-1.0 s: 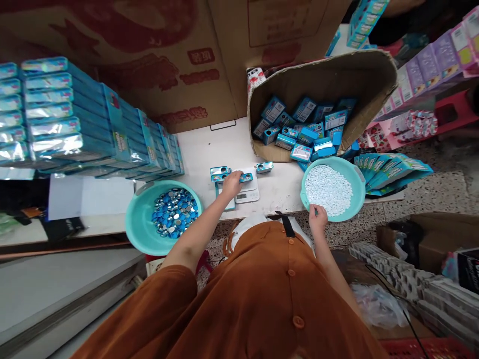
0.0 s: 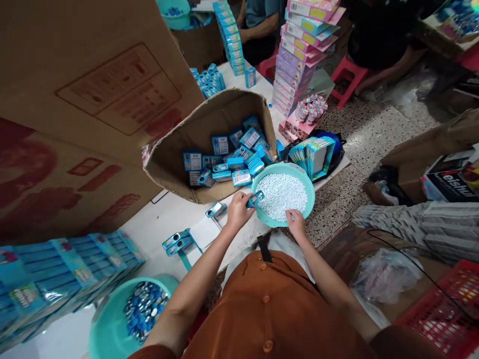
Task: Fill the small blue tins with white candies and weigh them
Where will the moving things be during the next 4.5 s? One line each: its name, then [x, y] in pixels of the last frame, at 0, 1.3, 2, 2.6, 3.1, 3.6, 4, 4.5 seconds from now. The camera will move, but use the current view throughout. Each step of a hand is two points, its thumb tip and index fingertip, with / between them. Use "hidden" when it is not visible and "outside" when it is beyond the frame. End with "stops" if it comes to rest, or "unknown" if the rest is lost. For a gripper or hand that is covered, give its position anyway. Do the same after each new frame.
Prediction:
small blue tin: [255, 199] hidden [196, 235] [193, 237] [193, 237] [193, 237] [213, 231] [254, 205]
right hand: [288, 212]/[285, 214] [271, 217]/[271, 220] [276, 224]/[277, 224] [277, 223]/[278, 222] [275, 224]/[276, 223] [275, 226]/[277, 226] [278, 223]/[277, 223] [289, 210]/[286, 211]

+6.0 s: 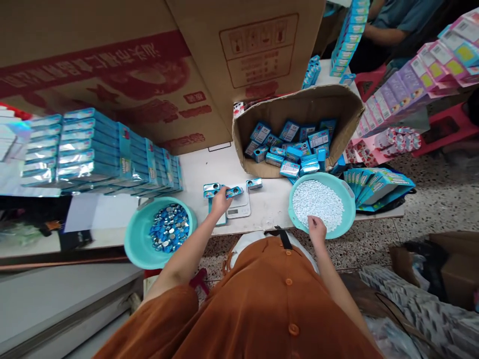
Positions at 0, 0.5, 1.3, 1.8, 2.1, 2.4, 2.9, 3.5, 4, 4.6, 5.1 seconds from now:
small blue tin: [234, 191] [232, 190] [232, 190] [233, 201] [213, 209] [212, 202] stops
small blue tin: [254, 183] [254, 183] [254, 183] [254, 183] [254, 183] [254, 183] [254, 183] [254, 183] [254, 191] [234, 197] [232, 196]
left hand: [232, 197]/[230, 189] [228, 195]/[228, 184] [222, 198]/[220, 187] [227, 205]/[233, 197] [208, 215]/[215, 206] [211, 207]/[217, 200] [212, 203]/[212, 189] [255, 192]/[253, 176] [253, 189]/[253, 183] [236, 187]/[231, 188] [219, 189]/[217, 188]
right hand: [310, 217]/[308, 219] [305, 218]/[303, 220] [299, 219]/[298, 220] [298, 222]/[297, 223] [298, 221]/[297, 223] [297, 222]/[296, 223] [297, 222]/[296, 224] [297, 224]/[295, 224] [303, 229]/[300, 229] [301, 222]/[298, 222] [301, 222]/[298, 224]

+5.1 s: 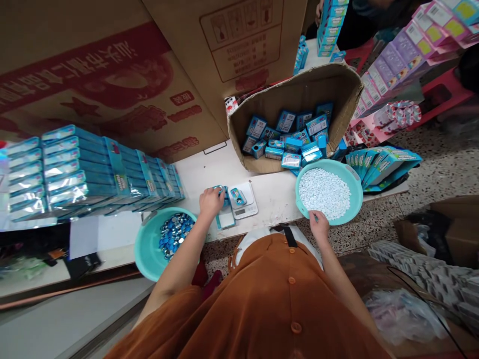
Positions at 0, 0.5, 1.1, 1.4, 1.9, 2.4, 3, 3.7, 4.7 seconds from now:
small blue tin: [238, 196] [238, 196] [253, 195] [300, 189] [314, 195] [319, 195] [316, 202] [267, 205] [243, 193]
left hand: [224, 192]/[222, 191] [221, 197]/[224, 190] [251, 198]/[253, 190] [297, 198]/[299, 188] [312, 200]/[314, 191] [317, 203]/[318, 192] [320, 208]/[311, 198] [271, 209]/[262, 204] [241, 205]/[231, 197]
right hand: [312, 213]/[309, 215] [312, 215]/[309, 216] [318, 220]/[314, 221] [326, 220]/[321, 220] [344, 214]/[337, 214] [344, 210]/[338, 210] [342, 208]/[337, 208] [333, 204]/[329, 205] [336, 210]/[333, 210]

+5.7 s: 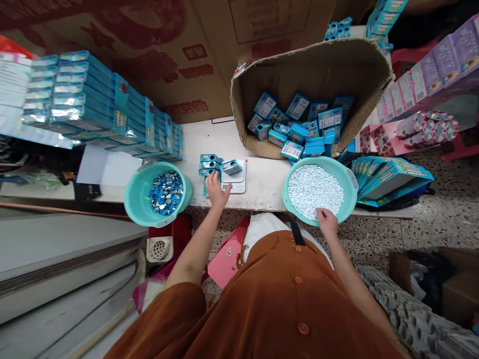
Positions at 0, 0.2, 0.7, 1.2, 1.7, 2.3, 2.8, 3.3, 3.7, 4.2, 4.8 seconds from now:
small blue tin: [231, 167] [233, 166] [275, 172] [293, 182] [284, 195] [225, 168] [228, 167] [227, 168] [227, 168] [238, 161] [293, 183]
left hand: [230, 184]/[219, 174] [234, 171]/[227, 161] [272, 180]/[273, 168] [290, 189]/[296, 178] [286, 202]/[284, 191] [227, 173]/[221, 165] [226, 172]/[223, 159] [210, 182]/[204, 172] [207, 183]/[203, 172] [236, 167]/[238, 160] [286, 183]/[295, 178]
right hand: [318, 210]/[316, 211] [319, 211]/[316, 211] [317, 210]/[313, 210] [318, 210]/[313, 211] [319, 210]/[314, 210] [316, 212]/[312, 212] [306, 215]/[305, 215] [299, 211]/[297, 211] [293, 209]/[291, 209] [295, 215]/[292, 214] [310, 214]/[306, 213]

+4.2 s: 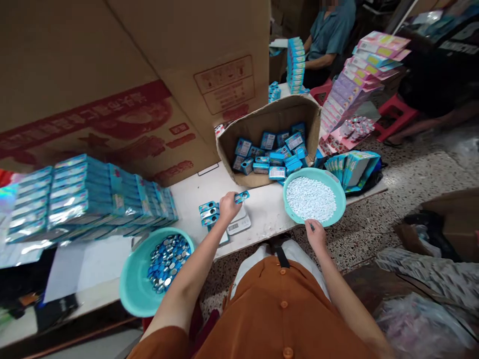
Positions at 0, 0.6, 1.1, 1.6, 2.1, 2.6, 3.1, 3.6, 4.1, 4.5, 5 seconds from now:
small blue tin: [241, 196] [294, 196] [298, 192] [244, 206] [233, 205] [231, 206] [231, 206] [235, 201] [293, 191] [290, 191] [244, 202]
left hand: [241, 202]/[240, 195] [288, 198]/[293, 191] [296, 198]/[296, 188] [248, 209]/[238, 206] [234, 208]/[228, 203] [226, 216]/[212, 205] [216, 218]/[208, 210] [239, 204]/[236, 198] [291, 195]/[295, 187] [288, 195]/[291, 187] [245, 205]/[243, 198]
right hand: [307, 222]/[305, 223] [319, 215]/[315, 216] [327, 208]/[323, 210] [324, 206]/[320, 208] [321, 213]/[319, 215] [314, 215]/[312, 216] [307, 216]/[306, 217] [310, 221]/[307, 222] [317, 219]/[313, 220] [322, 214]/[317, 216] [316, 214]/[313, 216]

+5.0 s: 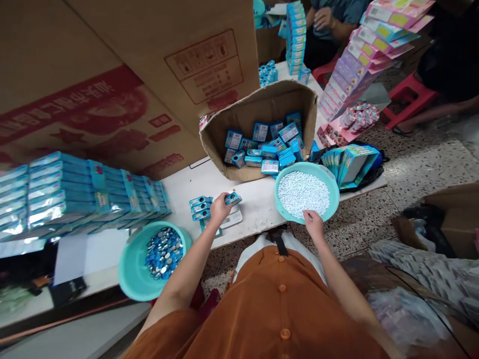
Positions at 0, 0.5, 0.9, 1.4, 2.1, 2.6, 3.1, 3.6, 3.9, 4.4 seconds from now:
small blue tin: [232, 198] [222, 200] [219, 203] stops
left hand: [232, 202]/[230, 195] [222, 205]/[219, 196] [215, 213]/[208, 201] [206, 221]/[200, 210] [215, 220]/[212, 211] unknown
right hand: [305, 212]/[302, 213] [301, 216]/[300, 217] [297, 217]/[297, 218] [291, 218]/[291, 218] [286, 216]/[289, 211] [285, 205]/[283, 204] [281, 199]/[280, 201] [249, 197]/[252, 195] [219, 198]/[221, 196] [231, 194]/[232, 190]

